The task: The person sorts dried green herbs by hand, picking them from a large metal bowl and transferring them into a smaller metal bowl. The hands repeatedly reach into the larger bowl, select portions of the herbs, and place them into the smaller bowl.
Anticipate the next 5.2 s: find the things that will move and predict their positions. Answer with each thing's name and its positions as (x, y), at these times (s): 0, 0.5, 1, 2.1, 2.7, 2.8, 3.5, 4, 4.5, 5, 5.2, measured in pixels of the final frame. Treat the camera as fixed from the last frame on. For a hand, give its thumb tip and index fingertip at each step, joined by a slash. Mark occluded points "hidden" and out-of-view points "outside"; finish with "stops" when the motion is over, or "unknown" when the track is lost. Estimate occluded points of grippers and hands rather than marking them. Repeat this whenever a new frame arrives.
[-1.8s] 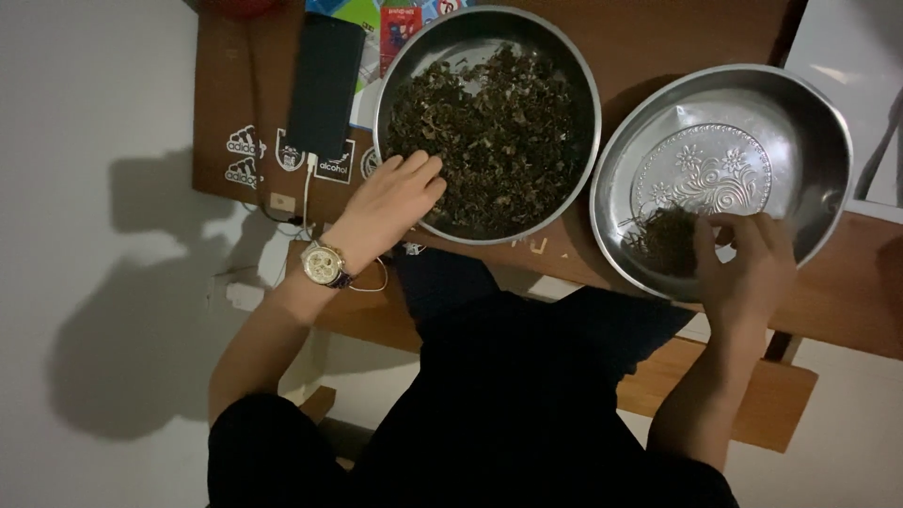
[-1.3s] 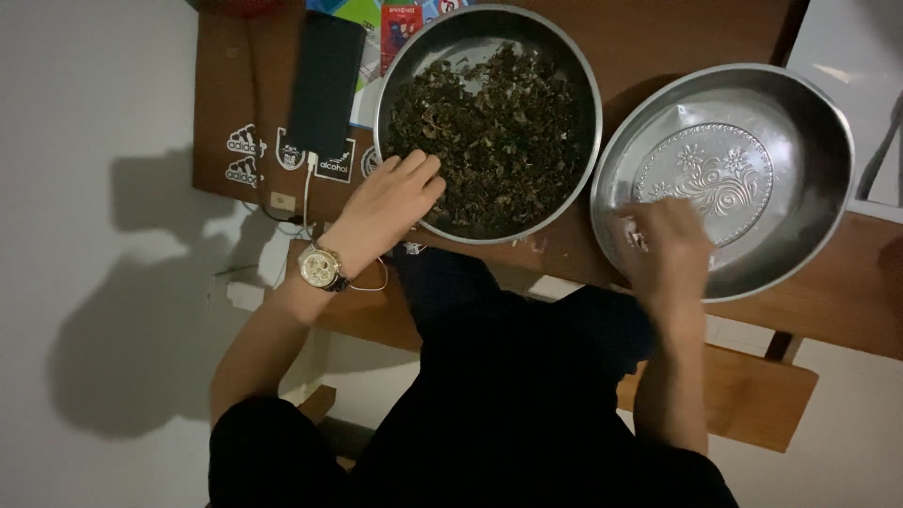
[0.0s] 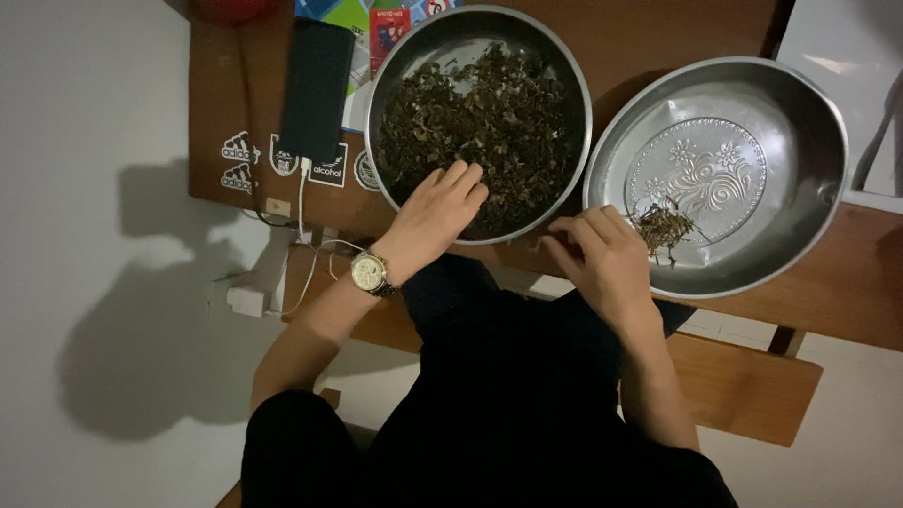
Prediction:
left hand: (469, 200)/(478, 195) (468, 200)/(476, 198) (481, 209)/(477, 203) (464, 206)/(458, 212) (510, 242)/(503, 245) (517, 242)/(512, 245) (508, 173)/(507, 169) (504, 179)/(507, 175) (492, 172)/(496, 165) (507, 179)/(508, 175) (502, 181)/(496, 178)
right hand: (546, 237)/(554, 229) (553, 245)/(559, 235) (556, 248)/(565, 241) (551, 251)/(559, 242) (522, 240)/(527, 237) (531, 239)/(541, 238) (660, 225)/(672, 226) (669, 223)/(681, 224) (661, 228)/(677, 228) (657, 229)/(672, 230) (655, 228)/(670, 227)

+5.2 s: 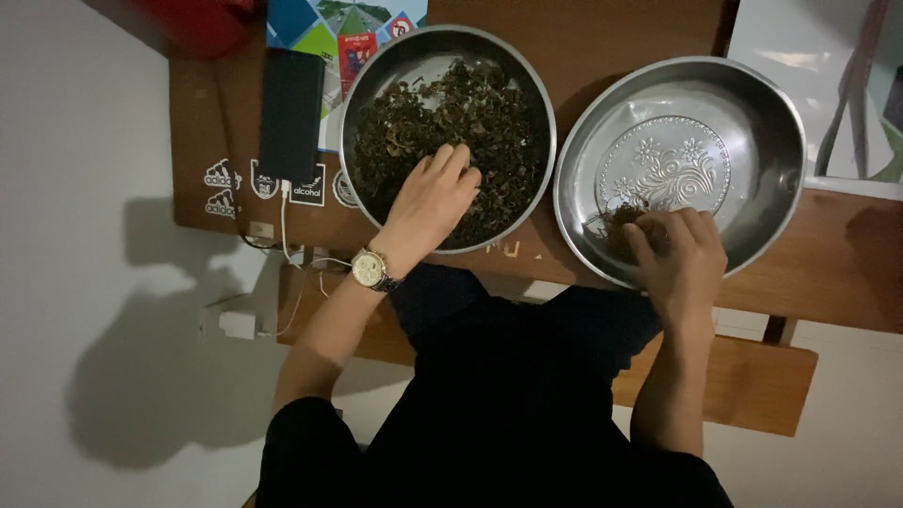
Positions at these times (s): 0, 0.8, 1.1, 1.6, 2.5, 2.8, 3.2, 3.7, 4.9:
dried herb stem: hidden hidden hidden hidden (477, 186) (493, 204) (559, 217) (618, 224) hidden
left hand: (475, 187)/(469, 185) (480, 183)/(483, 174) (481, 181)/(484, 174) (471, 184)/(486, 177) (475, 188)/(469, 189) (486, 205)/(482, 206) (555, 219)/(553, 218) (618, 223)/(616, 225) (517, 224)/(509, 224)
right hand: (628, 224)/(641, 222) (626, 225)/(639, 224) (626, 225)/(639, 224) (625, 228)/(637, 225) (576, 228)/(588, 222) (513, 223)/(522, 213) (559, 215)/(565, 216) (619, 223)/(622, 226) (639, 241)/(648, 239)

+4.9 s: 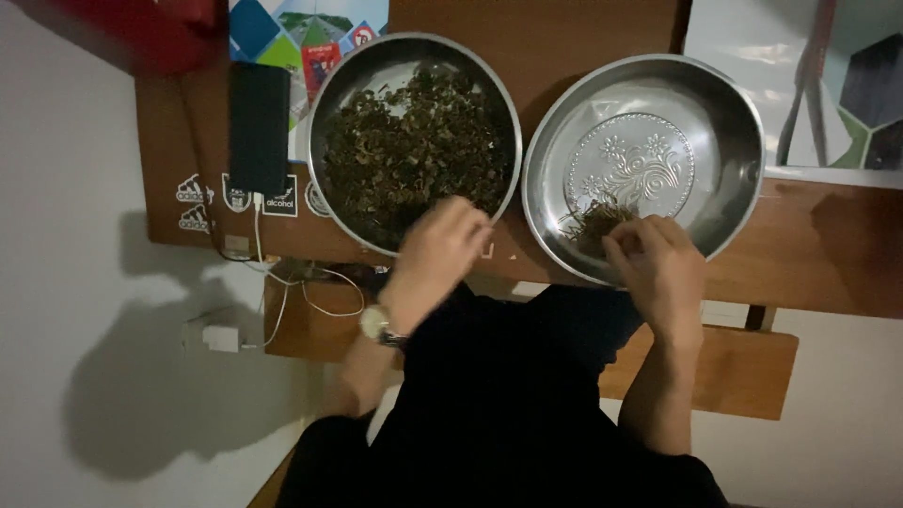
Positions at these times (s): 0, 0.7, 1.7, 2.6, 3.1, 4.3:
dried herb stem: hidden hidden hidden (400, 235) (394, 239) (481, 250)
left hand: (489, 230)/(481, 230) (429, 212)/(421, 223) (425, 216)/(423, 216) (393, 235)/(392, 237) (384, 239)/(382, 246) (473, 252)/(472, 259)
right hand: (609, 240)/(617, 238) (600, 240)/(610, 237) (593, 239)/(603, 240) (445, 204)/(444, 203) (446, 200)/(450, 199) (485, 245)/(490, 245)

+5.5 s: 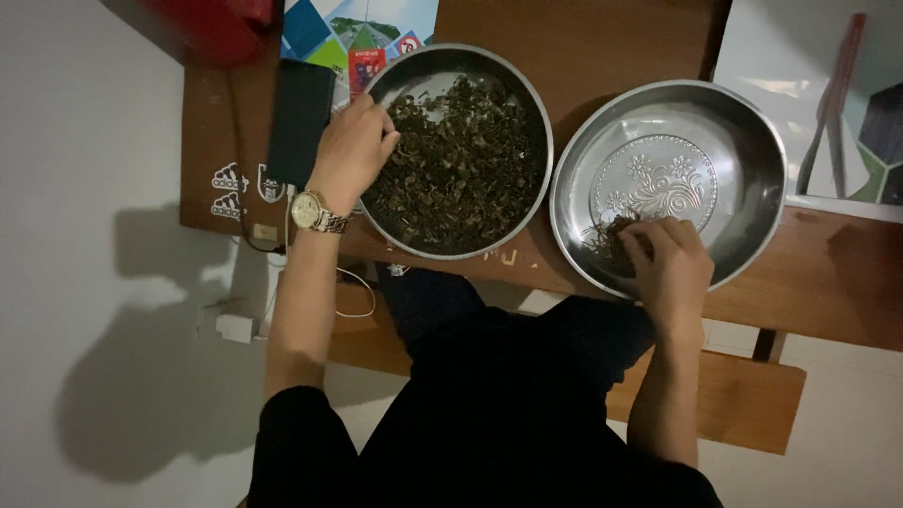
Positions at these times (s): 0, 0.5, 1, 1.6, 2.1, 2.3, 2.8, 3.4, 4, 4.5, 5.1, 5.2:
dried herb stem: hidden hidden hidden hidden hidden hidden (431, 167) (461, 208) (459, 211) (462, 211) (457, 222) (455, 225)
left hand: (403, 125)/(390, 130) (404, 132)/(390, 132) (399, 136)/(385, 130) (407, 127)/(391, 136) (409, 124)/(393, 129) (407, 123)/(392, 128) (430, 172)/(428, 166) (456, 210)/(451, 216) (453, 214)/(451, 208) (455, 217)/(452, 207) (446, 226)/(446, 224) (449, 230)/(447, 227)
right hand: (624, 232)/(630, 235) (622, 236)/(631, 237) (617, 239)/(626, 241) (615, 239)/(624, 241) (614, 239)/(623, 240) (612, 238)/(622, 241) (564, 231)/(571, 228) (463, 209)/(464, 202) (461, 212)/(464, 207) (465, 210)/(466, 206) (467, 213)/(472, 202) (459, 221)/(464, 214)

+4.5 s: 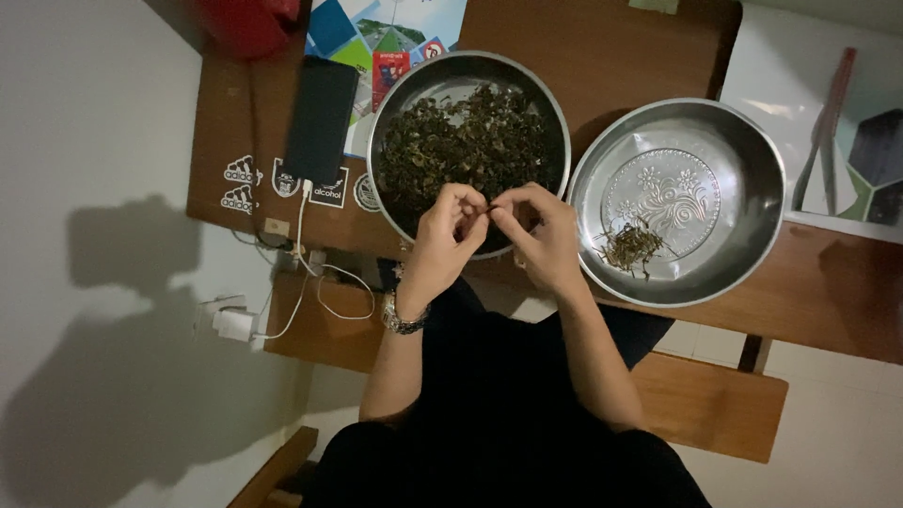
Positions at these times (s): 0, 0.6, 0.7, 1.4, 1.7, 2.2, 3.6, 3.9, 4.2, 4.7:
dried herb stem: hidden hidden hidden hidden hidden hidden hidden hidden (510, 95) (568, 238)
left hand: (482, 215)/(479, 205) (471, 224)/(471, 222) (473, 228)/(472, 224) (482, 228)/(477, 222) (468, 204)/(463, 199) (486, 129)/(484, 125) (471, 116)/(494, 114) (467, 111)/(492, 108) (477, 127)/(497, 118) (558, 231)/(563, 229)
right hand: (494, 207)/(495, 204) (493, 212)/(499, 201) (485, 219)/(491, 212) (591, 239)/(597, 235) (627, 244)/(632, 238) (631, 248)/(637, 241) (634, 254)/(644, 249) (633, 254)/(642, 250) (618, 253)/(628, 245) (566, 240)/(563, 237)

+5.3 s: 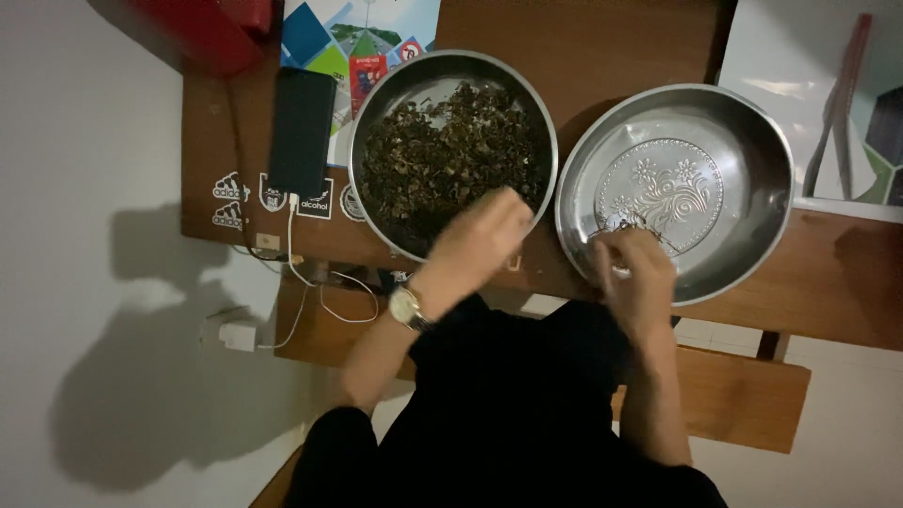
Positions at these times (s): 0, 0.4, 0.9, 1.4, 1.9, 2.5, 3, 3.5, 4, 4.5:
left hand: (512, 216)/(513, 226) (503, 169)/(495, 163) (493, 156)/(494, 141) (502, 151)/(507, 139) (501, 150)/(521, 140) (497, 151)/(523, 135) (497, 149)/(523, 138) (493, 148)/(527, 135) (518, 152)/(523, 140) (522, 138)/(516, 138)
right hand: (597, 241)/(594, 243) (647, 235)/(649, 232) (645, 241)/(646, 234) (637, 244)/(638, 238) (634, 244)/(637, 238) (629, 246)/(633, 240) stops

